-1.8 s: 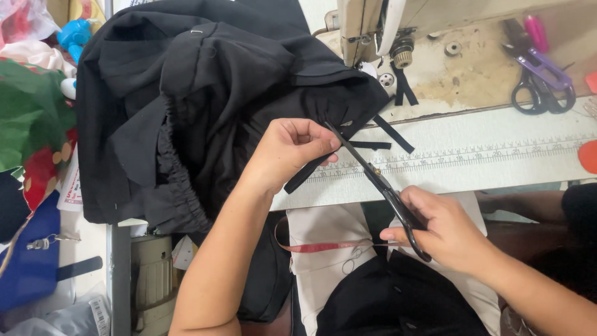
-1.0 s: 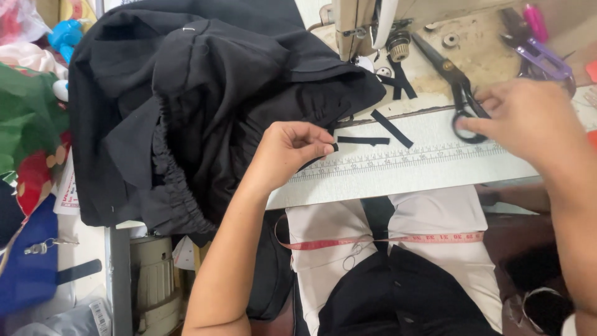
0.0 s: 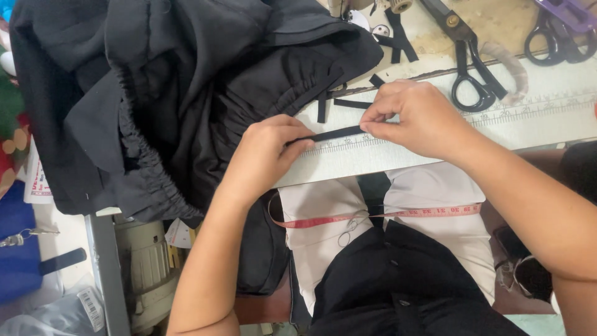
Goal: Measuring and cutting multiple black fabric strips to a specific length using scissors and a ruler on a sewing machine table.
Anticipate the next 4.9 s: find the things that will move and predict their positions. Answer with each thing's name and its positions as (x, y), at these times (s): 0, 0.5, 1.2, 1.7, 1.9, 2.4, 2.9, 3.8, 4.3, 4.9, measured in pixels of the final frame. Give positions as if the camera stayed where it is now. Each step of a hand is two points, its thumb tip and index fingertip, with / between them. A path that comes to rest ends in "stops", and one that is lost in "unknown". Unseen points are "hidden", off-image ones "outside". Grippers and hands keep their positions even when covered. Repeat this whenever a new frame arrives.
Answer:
large black tailor's scissors: (461, 37) (461, 37) (461, 37) (461, 37) (461, 37) (461, 37) (461, 37) (461, 37) (463, 36) (398, 177)
long black fabric strip: (328, 135) (326, 137) (327, 137) (329, 138) (328, 136) (329, 136) (328, 136) (329, 135) (318, 106) (319, 117)
left hand: (309, 143)/(310, 139) (298, 146)/(302, 136) (305, 146)/(307, 138) (306, 146)/(307, 141) (304, 144)/(306, 137) (305, 144)/(307, 138) (305, 144)/(307, 139) (306, 144)/(304, 140) (303, 122)/(304, 125) (319, 111)/(322, 115)
right hand: (370, 127)/(367, 124) (371, 127)/(367, 124) (369, 129)/(368, 127) (367, 128)/(369, 127) (368, 129)/(369, 128) (369, 129)/(369, 128) (369, 128)/(368, 126) (368, 129)/(369, 126) (472, 95)/(488, 60) (407, 235)/(429, 209)

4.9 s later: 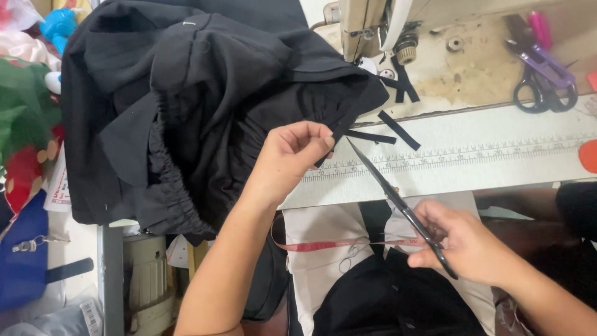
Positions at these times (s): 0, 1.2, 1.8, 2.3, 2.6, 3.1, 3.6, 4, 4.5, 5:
large black tailor's scissors: (399, 203) (402, 209) (411, 209) (452, 77) (456, 72) stops
black elastic-waist trousers: (201, 110) (201, 110) (201, 110) (201, 110) (201, 110) (196, 106) (185, 108) (170, 105) (170, 102) (184, 113)
long black fabric strip: (330, 145) (365, 161) (325, 159) (304, 137) (341, 144) (429, 70) (547, 83) stops
short black fabric strip: (331, 138) (331, 138) (331, 138) (331, 138) (331, 138) (331, 138) (332, 129) (288, 120) (292, 129) (362, 133)
short black fabric strip: (371, 137) (371, 137) (371, 137) (371, 137) (371, 137) (371, 137) (371, 137) (405, 172) (397, 164) (397, 164)
short black fabric strip: (399, 130) (399, 130) (399, 130) (399, 130) (399, 130) (399, 130) (399, 130) (371, 132) (402, 131) (402, 129)
short black fabric strip: hidden hidden (390, 121) (390, 121) (390, 121) (390, 121) (390, 121) (378, 118) (372, 94) (379, 101)
left hand: (330, 140)/(332, 143) (365, 159)/(360, 157) (329, 150)/(329, 145) (298, 124)/(292, 121) (335, 133)/(320, 137) (340, 109)/(328, 78) (330, 105)/(317, 99) (280, 92)/(277, 87) (285, 116)/(285, 109) (349, 127)/(343, 120)
right hand: (408, 260)/(429, 236) (404, 257)/(430, 253) (415, 255)/(435, 244) (457, 124)/(473, 92) (346, 160)/(339, 121) (432, 78)/(431, 69) (425, 78)/(443, 58) (370, 144)/(367, 119) (370, 97)/(359, 85) (388, 127)/(386, 94)

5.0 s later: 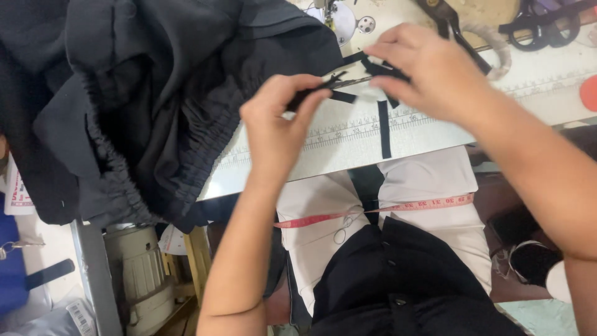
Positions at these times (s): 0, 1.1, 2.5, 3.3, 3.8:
large black tailor's scissors: (446, 19) (446, 19) (511, 7) outside outside
black elastic-waist trousers: (135, 91) (112, 76) (121, 73) (124, 76) (112, 70)
purple-handled scissors: (550, 4) (550, 4) hidden outside outside
short black fabric strip: (384, 129) (393, 104) (400, 99) (400, 99) (393, 100)
short black fabric strip: (387, 89) (365, 55) hidden hidden hidden
short black fabric strip: (359, 58) (359, 39) hidden hidden hidden
left hand: (326, 90)/(318, 83) (242, 63)/(226, 30) (231, 36)/(229, 44) (233, 38)/(231, 40) (234, 33)/(230, 36)
right hand: (372, 88)/(367, 49) (370, 66)/(366, 47) outside outside (396, 99)/(394, 64)

